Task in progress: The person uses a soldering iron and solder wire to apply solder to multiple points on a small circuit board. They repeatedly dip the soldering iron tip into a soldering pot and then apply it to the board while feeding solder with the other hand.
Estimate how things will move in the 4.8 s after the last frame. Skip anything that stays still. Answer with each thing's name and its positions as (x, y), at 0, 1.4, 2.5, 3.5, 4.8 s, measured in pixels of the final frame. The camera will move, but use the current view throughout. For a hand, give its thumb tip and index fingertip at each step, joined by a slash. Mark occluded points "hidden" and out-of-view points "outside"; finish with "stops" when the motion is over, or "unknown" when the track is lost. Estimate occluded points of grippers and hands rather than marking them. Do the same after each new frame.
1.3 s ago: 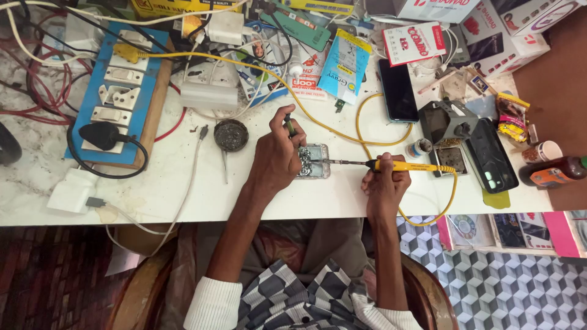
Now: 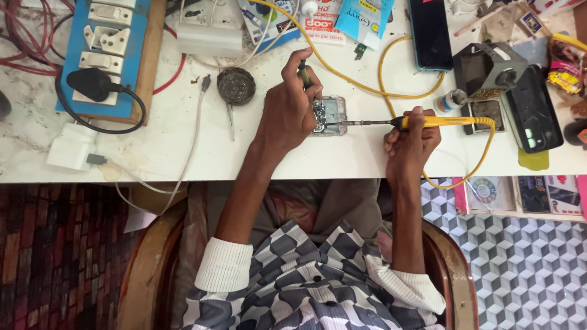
yellow soldering iron: (411, 122) (412, 119) (412, 120) (415, 122) (440, 147)
green and black screwdriver: (305, 79) (304, 81) (301, 79) (302, 82) (288, 78)
left hand: (305, 94)/(303, 50) (303, 95)/(302, 53) (302, 91)/(297, 55) (303, 97)/(298, 60) (298, 83)/(286, 55)
right hand: (421, 108)/(409, 118) (415, 106)/(402, 114) (416, 108)/(404, 119) (417, 111)/(404, 117) (428, 145)/(428, 133)

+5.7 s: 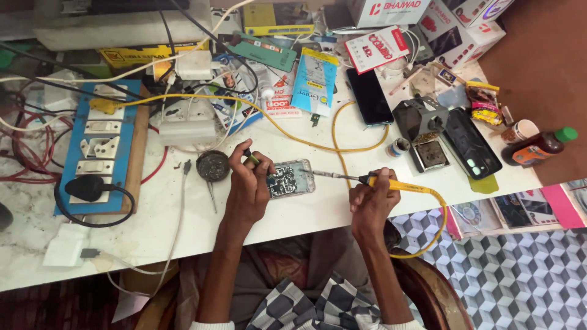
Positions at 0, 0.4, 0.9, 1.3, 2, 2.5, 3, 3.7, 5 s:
yellow soldering iron: (383, 182) (362, 184) (361, 190) (359, 197) (350, 207) (340, 227) (358, 217) (357, 212) (373, 194)
green and black screwdriver: (255, 160) (257, 162) (258, 163) (255, 163) (258, 166) (258, 167) (255, 167) (254, 165) (270, 160)
left hand: (265, 162)/(252, 142) (265, 165)/(251, 143) (267, 167)/(251, 145) (263, 167)/(249, 147) (265, 172)/(251, 149) (265, 171)/(250, 151) (260, 177)/(247, 149) (261, 172)/(246, 148) (276, 167)/(265, 144)
right hand: (385, 169)/(374, 177) (360, 171)/(352, 183) (358, 178)/(349, 187) (355, 182)/(351, 194) (340, 190)/(340, 203) (332, 212)/(334, 215) (356, 203)/(353, 209) (352, 198)/(349, 205) (376, 183)/(372, 190)

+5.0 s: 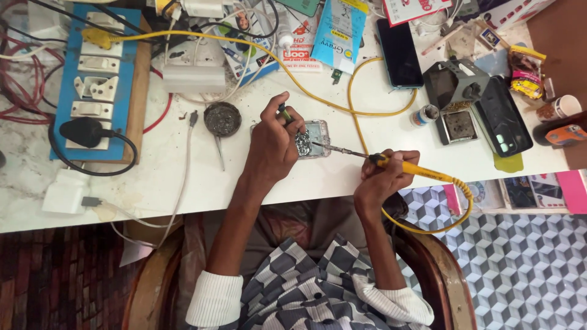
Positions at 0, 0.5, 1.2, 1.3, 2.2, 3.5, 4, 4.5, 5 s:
green and black screwdriver: (287, 116) (287, 117) (288, 118) (288, 119) (287, 119) (295, 111) (283, 107) (288, 107) (255, 114)
left hand: (293, 124)/(283, 96) (293, 126)/(282, 96) (293, 127)/(283, 98) (294, 127)/(283, 97) (297, 126)/(285, 99) (294, 121)/(292, 90) (293, 115)/(281, 90) (294, 117)/(286, 86) (268, 116)/(248, 98)
right hand: (400, 152)/(394, 159) (398, 160)/(393, 164) (392, 156)/(386, 163) (390, 156)/(385, 163) (391, 157)/(386, 163) (387, 155)/(383, 168) (394, 144)/(387, 159) (390, 142)/(385, 154) (409, 142)/(394, 149)

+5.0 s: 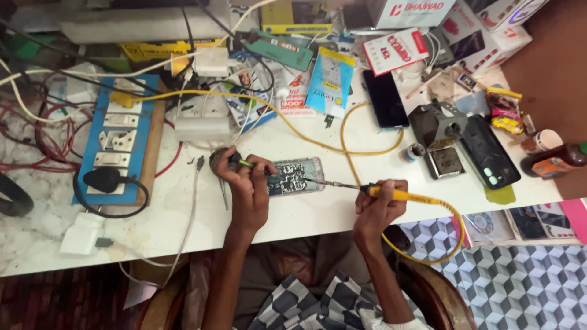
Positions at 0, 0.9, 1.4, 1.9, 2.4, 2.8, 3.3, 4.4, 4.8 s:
yellow soldering iron: (383, 192) (361, 183) (351, 153) (355, 154) (358, 171) (386, 172) (389, 176) (379, 185) (377, 185)
green and black screwdriver: (248, 164) (255, 168) (253, 167) (255, 165) (254, 167) (254, 169) (276, 149) (278, 155) (280, 156)
left hand: (259, 166)/(241, 151) (265, 169)/(249, 150) (262, 170)/(246, 149) (265, 171)/(248, 149) (264, 173)/(247, 150) (266, 172)/(247, 152) (287, 150)/(274, 131) (285, 163)/(272, 139) (288, 163)/(273, 140)
right hand: (391, 182)/(379, 189) (360, 171)/(354, 180) (347, 141)/(346, 157) (352, 141)/(348, 158) (355, 158)/(349, 170) (397, 162)/(384, 168) (394, 164)/(385, 172) (384, 174)/(376, 183) (382, 174)/(374, 182)

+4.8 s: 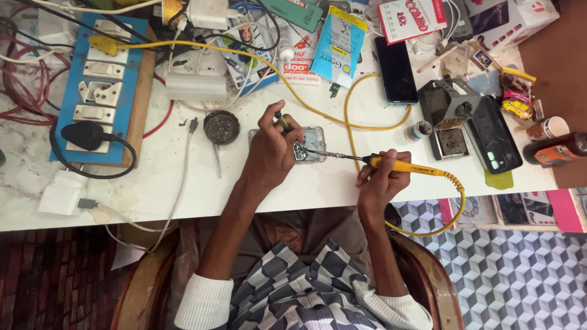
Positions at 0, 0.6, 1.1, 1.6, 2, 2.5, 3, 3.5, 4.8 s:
yellow soldering iron: (387, 163) (388, 164) (385, 161) (384, 160) (403, 161) (425, 153) (412, 157) (388, 147) (388, 142)
right hand: (394, 152)/(384, 159) (396, 150)/(386, 161) (389, 150)/(381, 158) (389, 147)/(379, 157) (408, 150)/(401, 158) (434, 148)/(419, 141) (423, 145)/(405, 149) (391, 137)/(381, 144) (391, 131)/(379, 138)

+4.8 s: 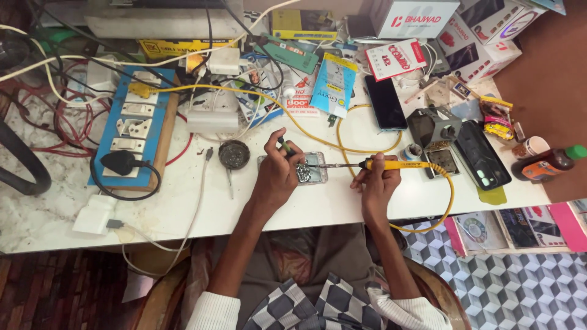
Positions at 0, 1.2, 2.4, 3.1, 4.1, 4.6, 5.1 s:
yellow soldering iron: (381, 165) (386, 169) (392, 165) (386, 168) (397, 178) (394, 174) (381, 162)
green and black screwdriver: (287, 148) (281, 148) (282, 146) (268, 148) (271, 153) (270, 151) (259, 156)
left hand: (296, 155)/(283, 130) (290, 152)/(278, 134) (287, 153)/(279, 129) (278, 149)/(265, 131) (280, 155)/(268, 136) (279, 158)/(265, 139) (270, 156)/(251, 138)
right hand: (381, 154)/(372, 162) (388, 158)/(378, 168) (395, 154)/(384, 161) (386, 162)/(379, 164) (398, 170)/(394, 169) (397, 166)/(388, 168) (372, 157)/(375, 157)

